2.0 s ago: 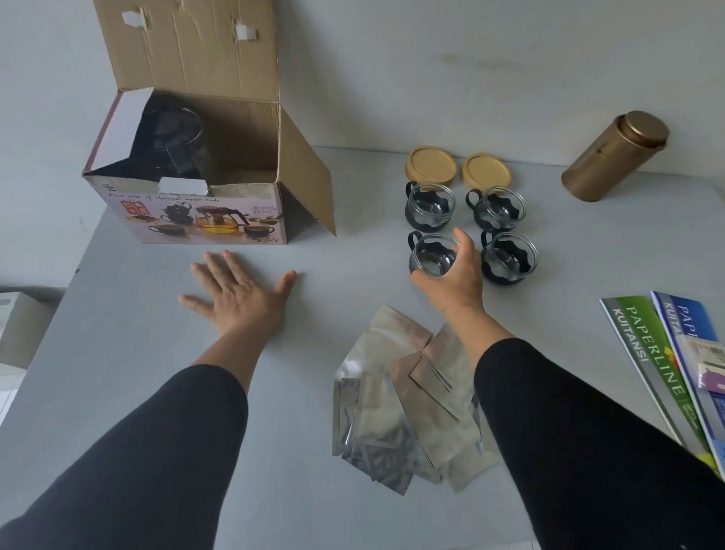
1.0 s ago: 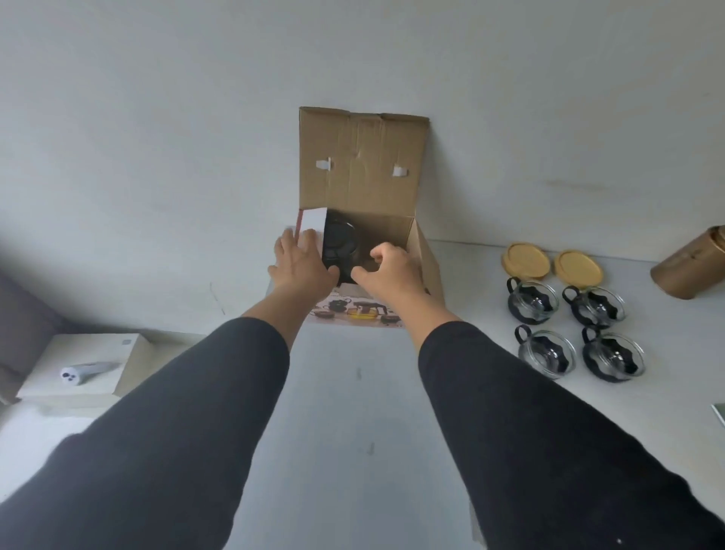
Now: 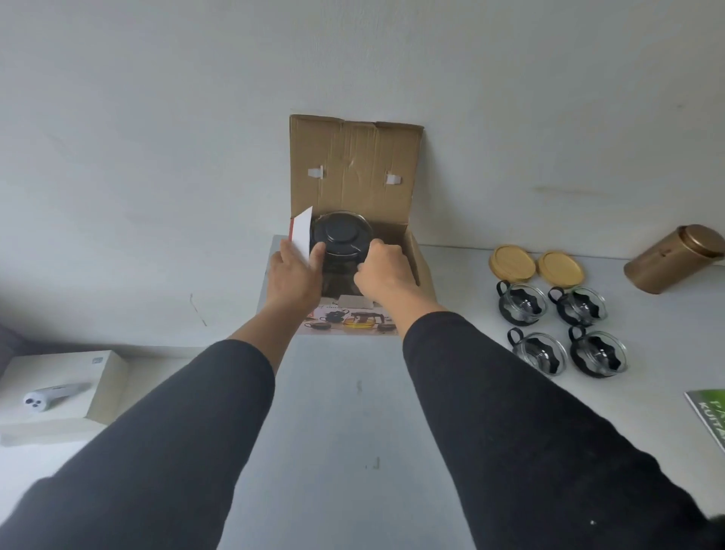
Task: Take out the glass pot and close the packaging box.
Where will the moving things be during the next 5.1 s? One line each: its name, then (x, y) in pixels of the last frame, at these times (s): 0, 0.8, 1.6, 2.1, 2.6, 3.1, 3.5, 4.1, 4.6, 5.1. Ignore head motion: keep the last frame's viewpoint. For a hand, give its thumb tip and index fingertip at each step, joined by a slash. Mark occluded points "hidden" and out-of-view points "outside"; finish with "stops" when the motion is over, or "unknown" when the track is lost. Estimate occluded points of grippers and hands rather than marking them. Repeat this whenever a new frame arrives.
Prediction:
red cardboard packaging box: (353, 276) (357, 277) (357, 277) (357, 277) (357, 277) (358, 279) (315, 268) (301, 266) (307, 265) (305, 272)
glass pot with black lid: (342, 249) (494, 218) (493, 292) (485, 292) stops
left hand: (320, 244)/(287, 240) (429, 299)/(391, 269) (433, 339)/(425, 291) (425, 341)/(424, 291) (416, 327)/(410, 284) (311, 282)/(282, 255) (229, 269)/(241, 270) (248, 267)/(256, 272) (238, 178)/(239, 190) (220, 193)/(249, 204)
right hand: (359, 265)/(368, 253) (525, 237)/(532, 227) (510, 313)/(519, 303) (503, 312)/(513, 302) (517, 295)/(526, 286) (427, 290)/(417, 279) (391, 278)/(381, 293) (333, 270)/(337, 271) (368, 189)/(358, 208) (407, 197)/(371, 213)

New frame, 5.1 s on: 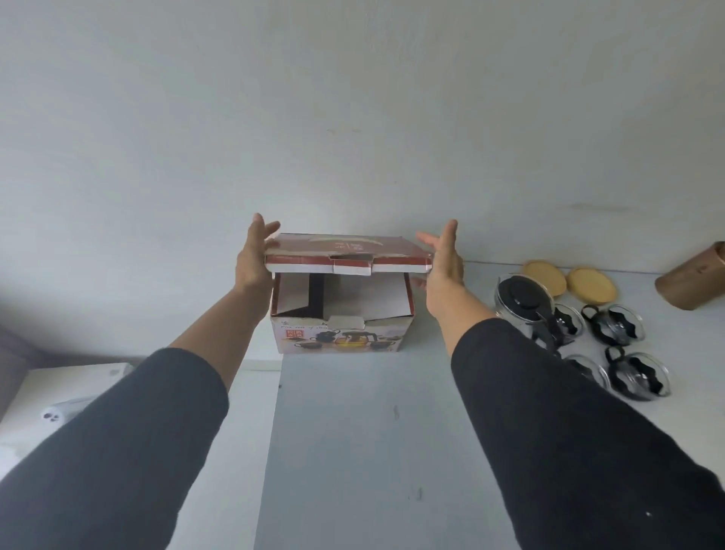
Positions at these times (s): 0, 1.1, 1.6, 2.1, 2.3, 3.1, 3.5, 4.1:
red cardboard packaging box: (343, 295) (344, 301) (348, 299) (356, 292) (356, 289) (357, 284) stops
left hand: (261, 217)/(287, 226) (286, 310)/(294, 304) (286, 305)/(284, 301) (292, 304)/(296, 286) (292, 294)/(302, 272) (294, 285)/(303, 276) (295, 290)/(303, 286) (295, 282)/(300, 270)
right hand: (450, 220)/(409, 234) (406, 311)/(400, 297) (368, 333)/(373, 325) (375, 325)/(381, 317) (375, 325)/(378, 324) (374, 324)/(376, 322) (373, 306)/(380, 302) (366, 319)/(370, 315)

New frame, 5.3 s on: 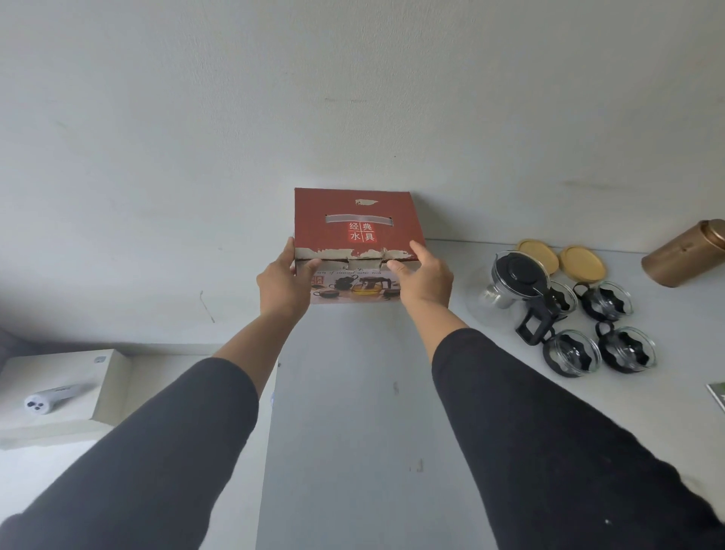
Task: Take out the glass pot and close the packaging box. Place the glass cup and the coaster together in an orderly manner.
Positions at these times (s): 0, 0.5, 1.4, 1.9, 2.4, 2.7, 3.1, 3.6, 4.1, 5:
glass pot with black lid: (514, 291) (514, 291) (514, 291) (513, 292) (504, 280) (497, 267) (505, 271) stops
round wooden coaster: (583, 263) (583, 263) (583, 263) (583, 263) (583, 263) (583, 263) (583, 263) (583, 263) (583, 263) (599, 262)
left hand: (313, 255)/(290, 234) (312, 245)/(300, 224) (364, 219)/(336, 207) (501, 242)/(487, 256) (508, 251)/(483, 251) (499, 244)/(471, 241) (543, 244)/(509, 231) (663, 299)/(615, 273) (654, 340)/(603, 300) (645, 363)/(610, 317)
right hand: (393, 259)/(414, 239) (397, 255)/(415, 242) (481, 246)/(491, 222) (555, 291)/(569, 276) (540, 302)/(539, 299) (534, 284)/(530, 281) (575, 275)/(576, 272) (663, 278)/(656, 267) (643, 290)/(633, 280) (578, 276)/(581, 250)

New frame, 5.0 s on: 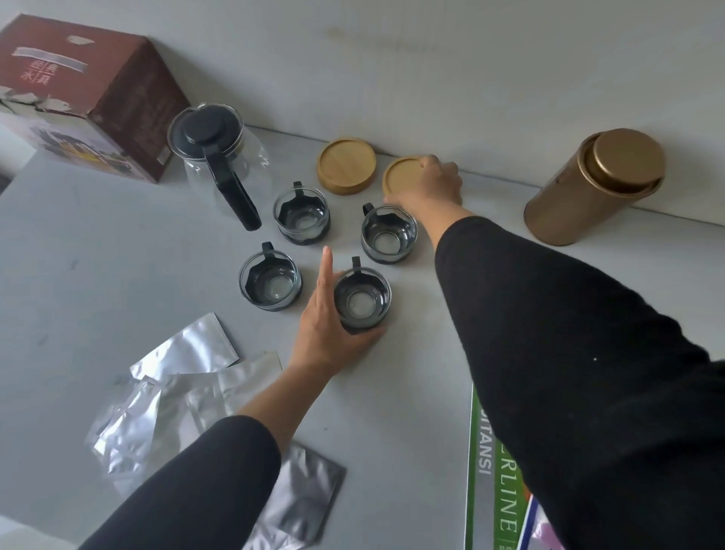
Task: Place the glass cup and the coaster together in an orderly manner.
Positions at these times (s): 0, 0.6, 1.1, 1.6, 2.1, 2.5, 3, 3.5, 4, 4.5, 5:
glass cup with black handle: (389, 234) (389, 234) (389, 234) (389, 234) (386, 233) (387, 224) (408, 168) (407, 170) stops
round wooden coaster: (408, 179) (435, 173) (446, 268) (435, 277) (428, 278) (428, 278) (428, 278) (428, 278) (428, 278) (407, 258) (382, 245)
left hand: (386, 325)/(326, 246) (381, 327)/(322, 254) (379, 327)/(325, 261) (382, 327)/(328, 263) (378, 327)/(327, 264) (380, 327)/(329, 266) (379, 325)/(326, 266) (377, 324)/(324, 265) (380, 325)/(325, 265) (381, 327)/(332, 268) (383, 326)/(342, 274)
right hand: (384, 197)/(422, 164) (413, 190)/(462, 160) (422, 280)/(473, 249) (416, 285)/(468, 247) (385, 252)/(422, 199) (369, 242)/(405, 189) (395, 191)/(423, 134) (390, 187)/(421, 137) (417, 225)/(461, 182) (399, 266)/(444, 221) (371, 255)/(412, 212)

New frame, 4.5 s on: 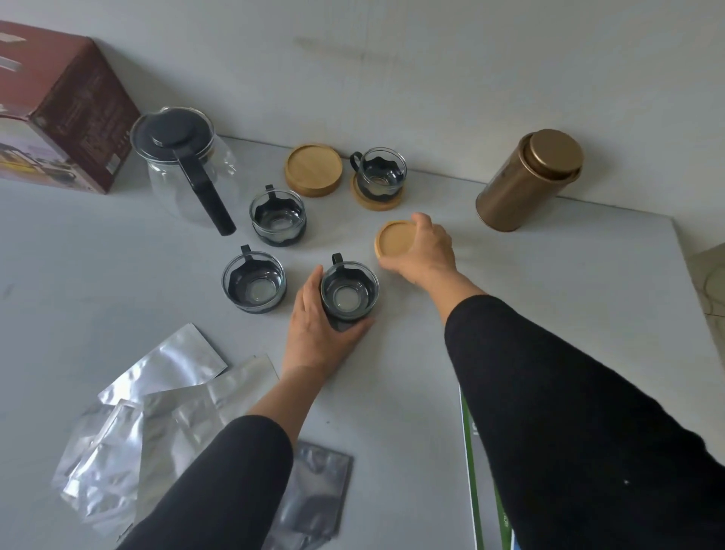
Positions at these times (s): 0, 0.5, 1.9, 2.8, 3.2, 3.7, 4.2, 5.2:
glass cup with black handle: (279, 217) (279, 217) (279, 217) (279, 217) (271, 213) (279, 206) (333, 289) (309, 307)
glass cup with black handle: (349, 291) (351, 291) (373, 231) stops
round wooden coaster: (400, 243) (369, 236) (358, 239) stops
left hand: (371, 316)/(316, 266) (373, 315)/(327, 271) (355, 321)/(326, 280) (285, 289)/(267, 267) (194, 268)/(158, 241) (223, 266)/(182, 238) (224, 270)/(181, 239) (233, 257)/(192, 232)
right hand: (379, 259)/(414, 216) (351, 251)/(384, 210) (359, 250)/(384, 197) (310, 209)/(331, 168) (249, 222)/(286, 172) (258, 217)/(301, 172) (315, 306)/(353, 251) (299, 204)/(326, 172)

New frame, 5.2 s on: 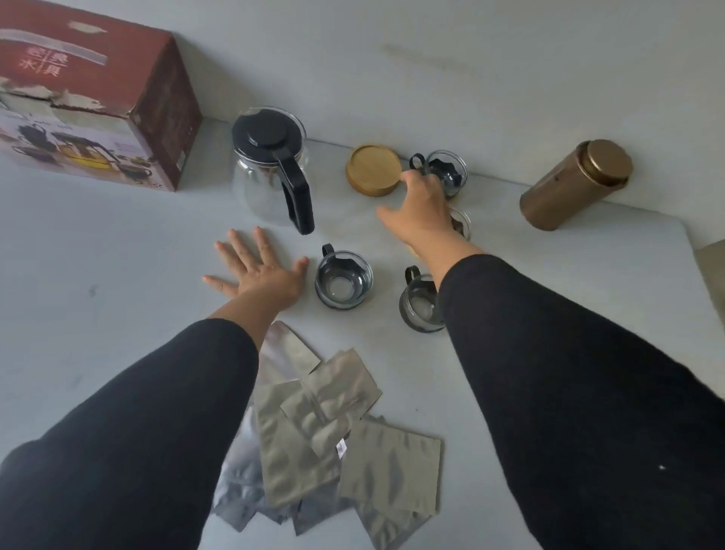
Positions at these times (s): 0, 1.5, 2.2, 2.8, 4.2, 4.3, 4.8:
glass cup with black handle: (425, 302) (425, 302) (425, 302) (408, 277) (368, 158) stops
round wooden coaster: (374, 168) (349, 223) (360, 229) stops
right hand: (379, 205)/(400, 174) (328, 241)/(351, 211) (373, 275)/(395, 241) (388, 289)/(424, 240) (359, 159)/(380, 128) (346, 187)/(367, 155) (316, 301)/(345, 244)

